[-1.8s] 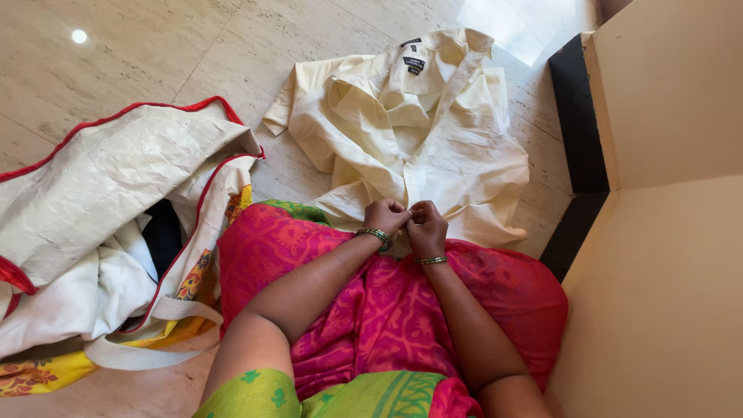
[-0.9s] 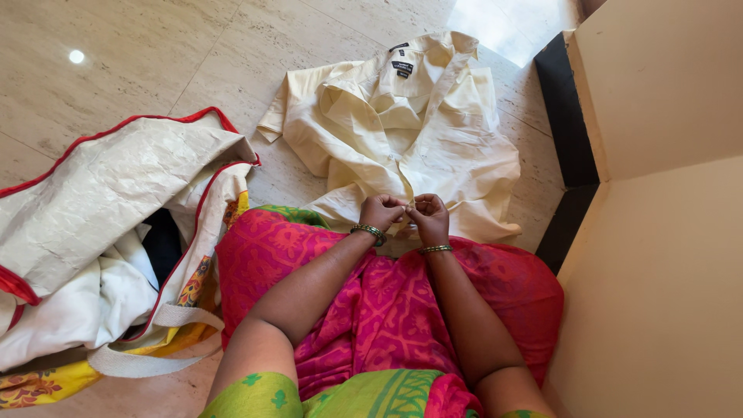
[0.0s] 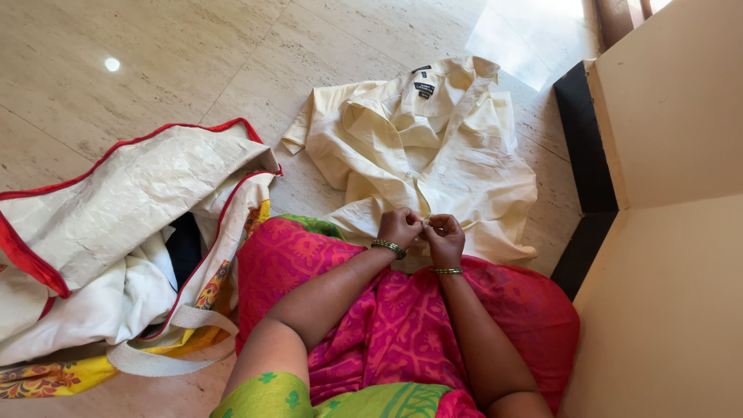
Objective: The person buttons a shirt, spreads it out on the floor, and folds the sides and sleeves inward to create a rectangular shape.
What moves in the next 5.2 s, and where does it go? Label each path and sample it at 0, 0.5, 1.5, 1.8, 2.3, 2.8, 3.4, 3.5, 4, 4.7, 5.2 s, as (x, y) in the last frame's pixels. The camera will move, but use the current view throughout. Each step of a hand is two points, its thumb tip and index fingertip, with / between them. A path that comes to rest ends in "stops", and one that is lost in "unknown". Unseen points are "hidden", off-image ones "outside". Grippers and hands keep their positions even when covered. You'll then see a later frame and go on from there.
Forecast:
left hand: (423, 222)/(417, 222) (420, 224)/(418, 223) (421, 225)/(410, 227) (422, 223)/(413, 225) (422, 226)/(419, 220) (419, 226)/(416, 220) (421, 256)/(411, 245) (421, 256)/(411, 244) (418, 205)/(418, 202) (425, 212)/(420, 210) (422, 211)/(419, 210)

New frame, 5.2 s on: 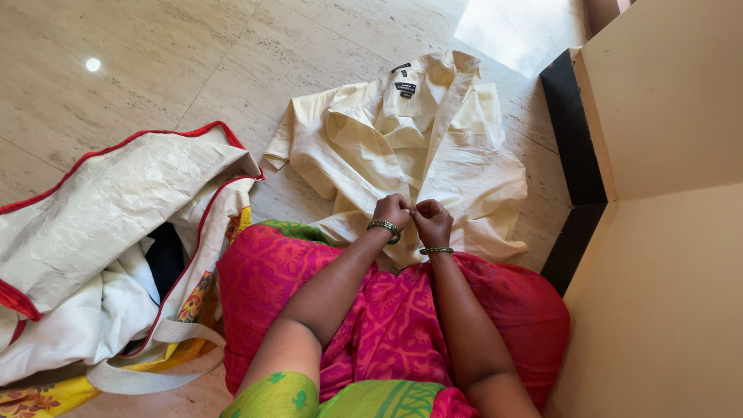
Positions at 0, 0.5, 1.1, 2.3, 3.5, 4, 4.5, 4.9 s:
left hand: (410, 211)/(406, 209) (410, 210)/(406, 207) (410, 209)/(405, 207) (410, 209)/(403, 209) (412, 234)/(412, 227) (410, 206)/(405, 205) (402, 202)/(404, 197) (403, 201)/(404, 199)
right hand: (413, 210)/(416, 208) (412, 209)/(417, 207) (413, 210)/(417, 207) (412, 213)/(415, 210) (421, 206)/(427, 200) (428, 200)/(431, 198) (421, 197)/(423, 197) (416, 198)/(418, 196)

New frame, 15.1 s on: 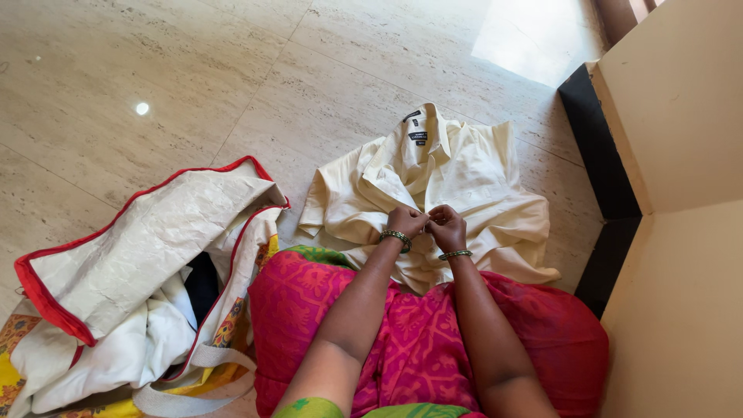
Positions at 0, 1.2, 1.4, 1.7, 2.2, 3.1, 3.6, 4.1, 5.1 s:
left hand: (427, 215)/(424, 222) (420, 218)/(418, 222) (419, 216)/(419, 223) (420, 214)/(418, 219) (422, 213)/(418, 220) (428, 220)/(421, 220) (426, 241)/(422, 237) (396, 199)/(388, 205) (414, 206)/(412, 207)
right hand: (426, 220)/(429, 215) (425, 221)/(429, 221) (425, 220)/(428, 220) (425, 219)/(425, 215) (424, 220)/(425, 217) (432, 217)/(433, 215) (415, 211)/(425, 200) (423, 200)/(423, 198) (431, 210)/(435, 208)

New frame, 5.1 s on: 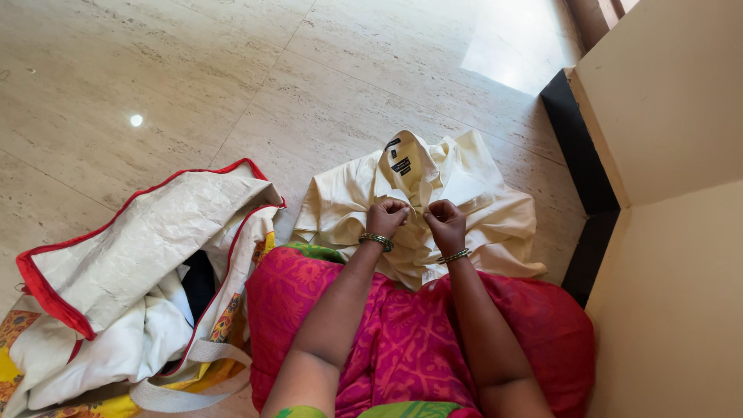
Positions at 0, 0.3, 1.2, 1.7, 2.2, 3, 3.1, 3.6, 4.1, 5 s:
left hand: (408, 208)/(406, 209) (412, 228)/(409, 230) (415, 238)/(412, 239) (414, 235)/(409, 237) (413, 236)/(411, 238) (409, 231)/(406, 233) stops
right hand: (425, 213)/(429, 210) (417, 233)/(421, 232) (419, 239)/(424, 237) (419, 235)/(423, 232) (418, 235)/(422, 231) (416, 234)/(418, 230) (416, 234)/(419, 230) (420, 236)/(419, 230) (413, 233)/(416, 228) (413, 233)/(416, 229)

